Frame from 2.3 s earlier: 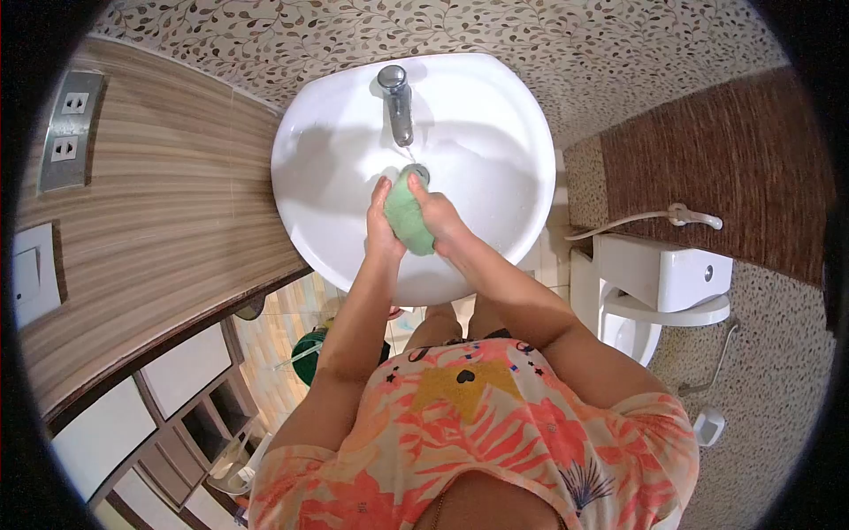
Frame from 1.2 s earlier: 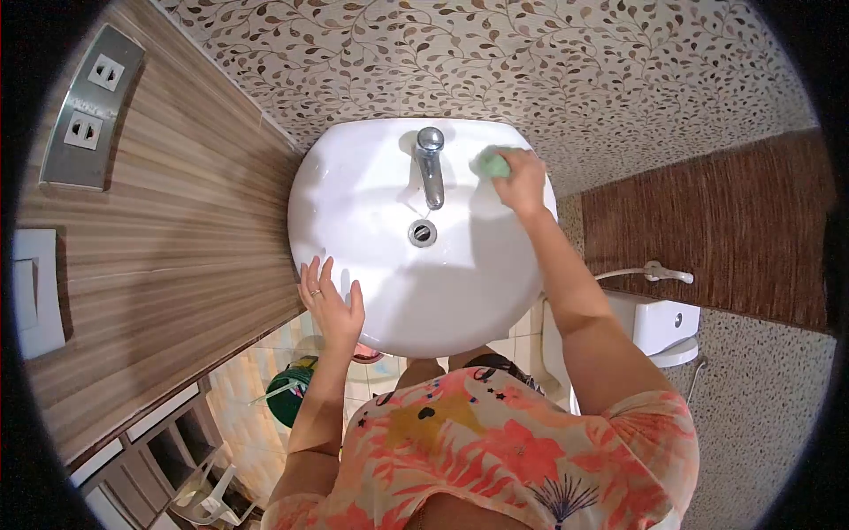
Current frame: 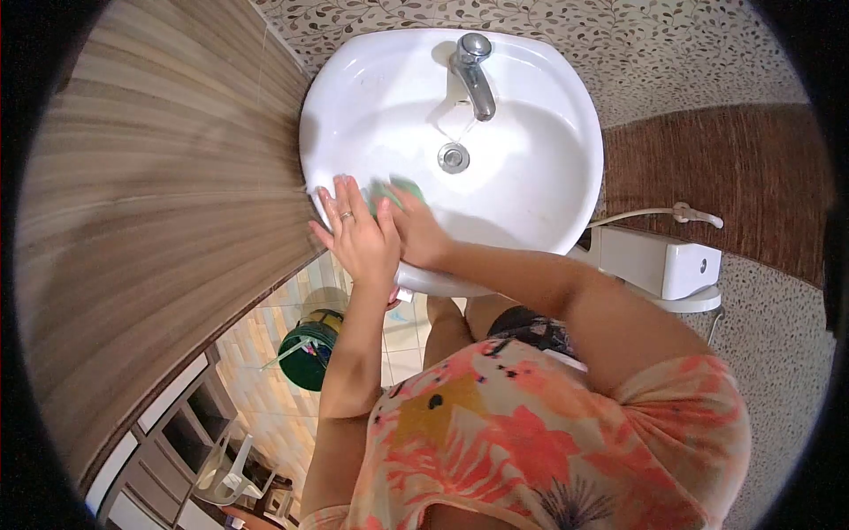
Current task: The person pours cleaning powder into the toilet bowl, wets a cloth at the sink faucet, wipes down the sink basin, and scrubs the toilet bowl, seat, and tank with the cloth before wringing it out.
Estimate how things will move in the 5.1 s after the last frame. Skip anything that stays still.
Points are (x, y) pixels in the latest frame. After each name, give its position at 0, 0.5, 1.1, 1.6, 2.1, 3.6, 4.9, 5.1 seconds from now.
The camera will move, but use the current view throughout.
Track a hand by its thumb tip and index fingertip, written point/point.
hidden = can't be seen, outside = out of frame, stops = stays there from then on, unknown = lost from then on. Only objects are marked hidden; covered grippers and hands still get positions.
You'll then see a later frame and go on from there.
green cloth: (395, 195) (396, 197) (455, 229) (340, 158) (364, 91) (471, 160) hidden hidden
pink basin with cloths and supplies: (394, 297) (394, 297) (394, 297) (394, 297) (394, 297) (394, 297) (350, 343) (315, 359)
left hand: (381, 202)/(349, 180) (381, 198)/(351, 182) (376, 199)/(349, 183) (366, 200)/(331, 179) (369, 198)/(327, 179) (311, 311)/(305, 301) (350, 379)/(347, 377) (330, 384)/(328, 385)
right hand: (384, 235)/(379, 202) (394, 226)/(380, 203) (450, 245)/(463, 224) (333, 169)/(348, 135) (358, 99)/(369, 87) (477, 175)/(461, 152) (446, 225)/(448, 215) (450, 229)/(454, 219)

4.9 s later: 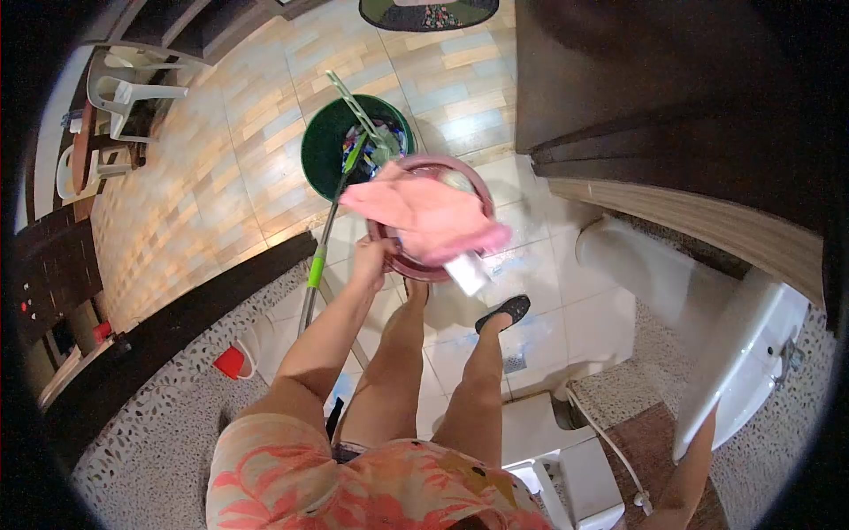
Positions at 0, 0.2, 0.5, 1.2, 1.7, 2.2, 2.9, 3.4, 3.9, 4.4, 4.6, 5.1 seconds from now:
green cloth: hidden hidden hidden (716, 368) outside (614, 504) (590, 496) (584, 500) (572, 507) (592, 502) (592, 497) (620, 510)
pink basin with cloths and supplies: (430, 219) (367, 159) (358, 143) (363, 142) (372, 145) stops
chrome faucet handle: (793, 355) (793, 355) (793, 355) (793, 355) (793, 355) (793, 355) (793, 355) (790, 349) (794, 374) (797, 366) stops
left hand: (393, 246)/(393, 240) (352, 204)/(349, 200) (347, 169)/(345, 166) (417, 192)/(394, 184) (677, 515)/(680, 503) (739, 348)/(737, 340) (724, 347)/(726, 343) (798, 371)/(798, 346) (789, 395)/(790, 394) (727, 363)/(735, 348) (724, 363)/(731, 342) (714, 388)/(719, 369)
right hand: (713, 375)/(704, 363) (720, 386)/(708, 375) (721, 373)/(719, 364) (705, 365)/(710, 355) outside/(697, 528) (626, 504)/(628, 499) (601, 496)/(602, 488) (593, 502)/(595, 494) (580, 510)/(584, 501) (599, 505)/(602, 494) (601, 497)/(604, 488) (628, 513)/(630, 503)

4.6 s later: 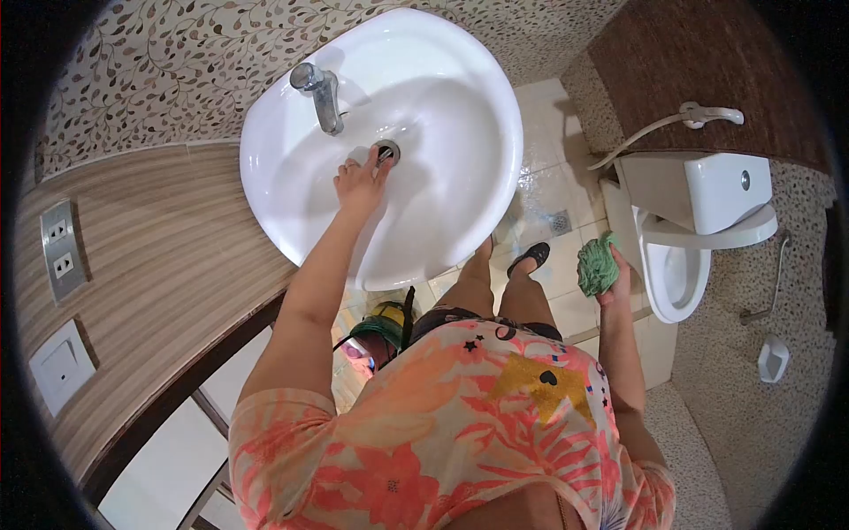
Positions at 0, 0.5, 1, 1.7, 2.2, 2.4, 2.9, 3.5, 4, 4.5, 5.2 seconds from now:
green cloth: (597, 266) (611, 249) (379, 133) (398, 177) (402, 140) (332, 190) (405, 170) (306, 186) (371, 140) (504, 191) (740, 219)
left hand: (391, 164)/(377, 148) (420, 162)/(407, 150) (346, 236)/(328, 222) (329, 232)/(312, 224) (322, 233)/(306, 225) (319, 234)/(303, 227) (322, 235)/(303, 228) (287, 265)/(280, 247) (313, 247)/(284, 241) (388, 173)/(380, 159) (393, 158)/(385, 150)
right hand: (613, 245)/(595, 243) (628, 229)/(615, 221) (376, 149)/(378, 135) (402, 187)/(395, 180) (397, 152)/(393, 142) (335, 199)/(334, 187) (404, 172)/(398, 161) (304, 197)/(304, 179) (381, 153)/(368, 140) (499, 192)/(492, 165) (729, 218)/(739, 215)

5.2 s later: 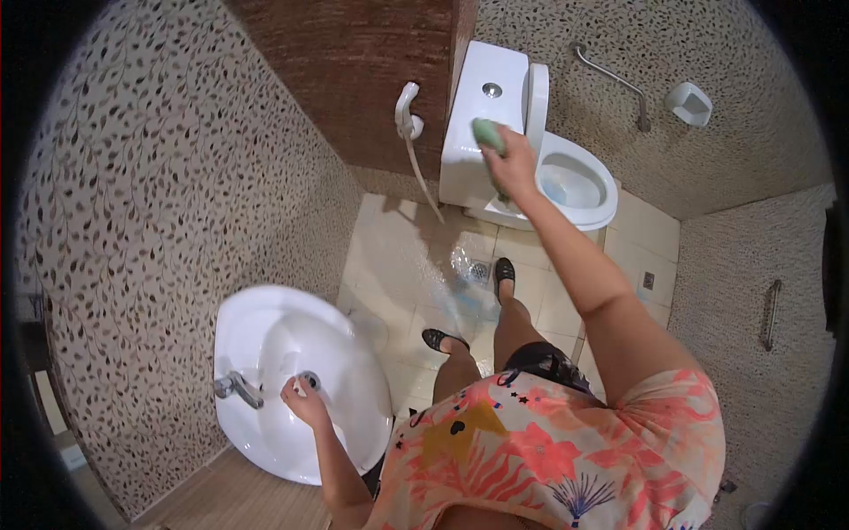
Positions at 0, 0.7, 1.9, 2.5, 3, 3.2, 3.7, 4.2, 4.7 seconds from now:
green cloth: (488, 136) (485, 68) (592, 151) (578, 167) (550, 178) (525, 166) (605, 164) (587, 214) (619, 202)
left hand: (301, 380)/(295, 380) (524, 163)/(520, 147) (588, 151)/(584, 151) (569, 158)/(571, 163) (544, 175)/(539, 178) (551, 208)/(537, 204) (542, 216)/(531, 201) (542, 198)/(526, 190) (601, 223)/(593, 200)
right hand: (481, 152)/(486, 135) (487, 74)/(486, 74) (584, 150)/(597, 143) (579, 162)/(579, 163) (553, 174)/(544, 167) (523, 178)/(522, 160) (601, 164)/(605, 165) (582, 218)/(587, 205) (613, 204)/(621, 198)

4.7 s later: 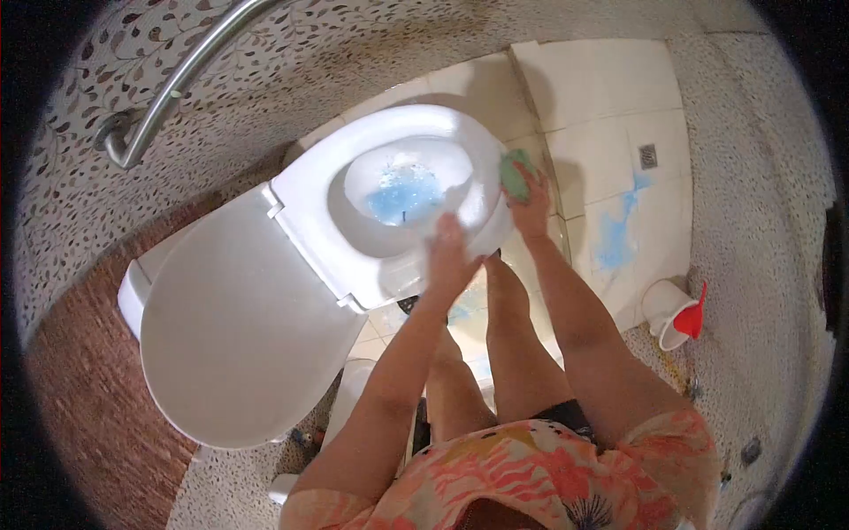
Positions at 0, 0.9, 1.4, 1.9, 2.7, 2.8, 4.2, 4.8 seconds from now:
green cloth: (515, 175) (331, 269) (345, 223) (409, 254) (425, 142) (432, 141) (208, 361) (135, 329)
white toilet seat: (398, 199) (242, 327) (242, 327) (237, 334) (233, 333) (236, 328) (218, 350) (214, 355)
left hand: (485, 256)/(454, 216) (237, 425)/(198, 421) (206, 439)/(190, 423) (216, 431)/(175, 419) (211, 435)/(184, 419) (213, 432)/(188, 416) (215, 427)/(197, 415) (222, 427)/(196, 412)
right hand: (503, 189)/(517, 162) (347, 284)/(334, 269) (342, 239)/(352, 231) (418, 262)/(423, 256) (429, 169)/(418, 158) (426, 169)/(419, 159) (227, 389)/(213, 362) (142, 361)/(133, 328)

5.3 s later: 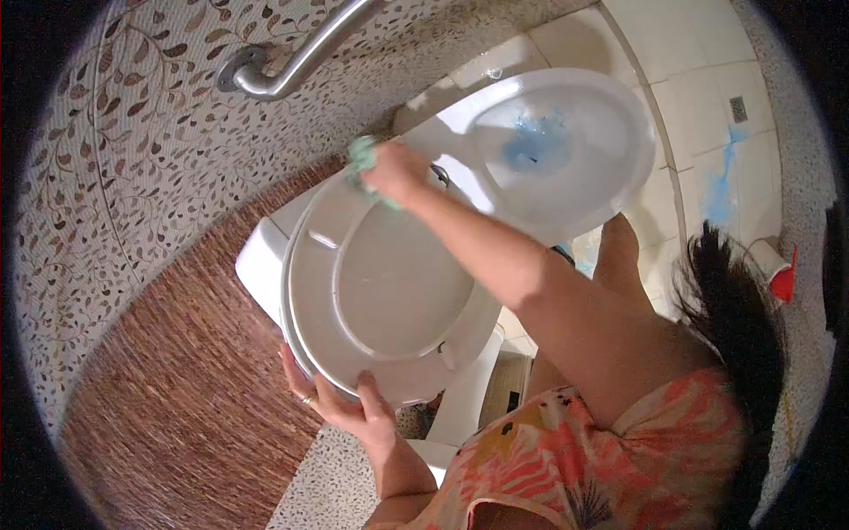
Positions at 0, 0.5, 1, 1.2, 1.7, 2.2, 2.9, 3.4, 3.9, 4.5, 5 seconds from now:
green cloth: (369, 164) (425, 158) (456, 192) (476, 280) (461, 338) (448, 314) (732, 139) (587, 135) (533, 391) (406, 392) (328, 349)
white toilet seat: (391, 282) (399, 266) (395, 278) (391, 274) (398, 279) (396, 267) (560, 191) (540, 162) stops
white toilet lid: (394, 284) (394, 284) (394, 284) (394, 284) (394, 284) (394, 284) (394, 284) (394, 284) (394, 284) (394, 284) (363, 275)
left hand: (363, 374)/(331, 345) (364, 367)/(331, 332) (342, 382)/(323, 359) (344, 369)/(315, 343) (344, 371)/(325, 345) (337, 361)/(313, 336) (648, 293)/(622, 241) (551, 214)/(513, 185) (540, 397)/(516, 374) (344, 461)/(340, 455) (359, 391)/(300, 362)
right hand: (361, 185)/(375, 171) (429, 182)/(434, 169) (455, 206)/(461, 188) (465, 304)/(475, 277) (453, 361)/(453, 340) (457, 337)/(456, 319) (748, 90)/(695, 81) (586, 117)/(561, 111) (495, 372)/(520, 361) (410, 407)/(370, 359) (335, 359)/(313, 333)

